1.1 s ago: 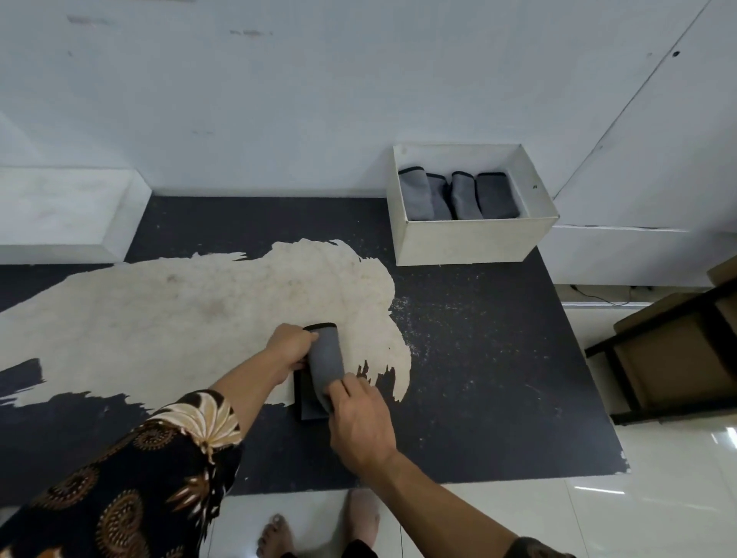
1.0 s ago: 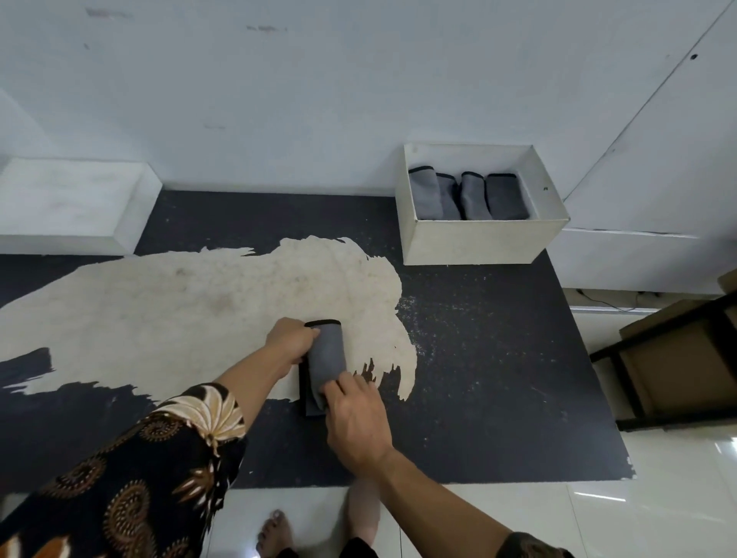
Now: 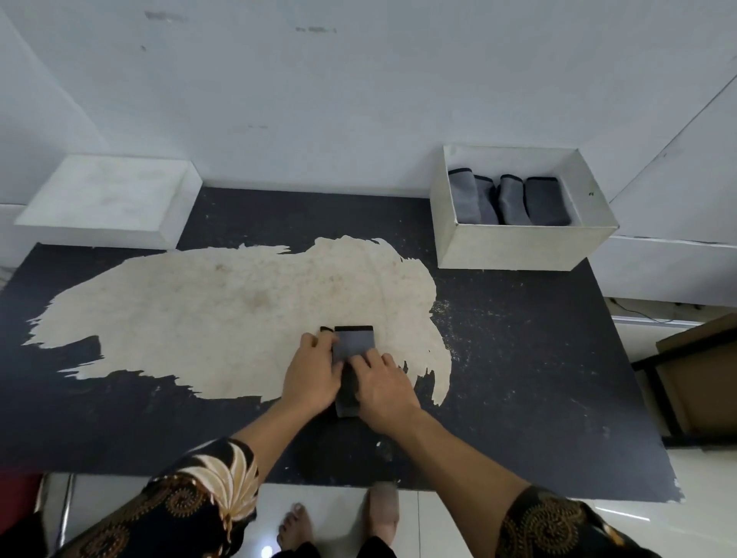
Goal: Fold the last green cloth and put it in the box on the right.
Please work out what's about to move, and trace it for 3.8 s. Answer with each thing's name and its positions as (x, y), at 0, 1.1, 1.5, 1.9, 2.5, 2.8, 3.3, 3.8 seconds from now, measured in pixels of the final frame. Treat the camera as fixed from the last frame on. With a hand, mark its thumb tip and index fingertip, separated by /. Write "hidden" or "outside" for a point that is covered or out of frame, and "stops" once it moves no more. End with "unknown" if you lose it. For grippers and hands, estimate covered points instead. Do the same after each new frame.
gray cloth with black trim: (351, 368) (447, 264) (509, 237) (546, 203) (552, 188) (550, 198) (556, 198) (565, 191)
left hand: (341, 359)/(338, 339) (421, 255)/(435, 220) (480, 226)/(493, 195) (527, 210)/(530, 182) (542, 206)/(534, 175) (540, 213)/(538, 191) (540, 219)/(542, 214) (532, 203)/(522, 186)
right hand: (363, 395)/(354, 358) (440, 249)/(455, 249) (485, 233)/(507, 223) (553, 186)/(569, 167) (578, 162)/(573, 152) (553, 197)/(549, 187) (550, 212)/(548, 199) (551, 205)/(556, 209)

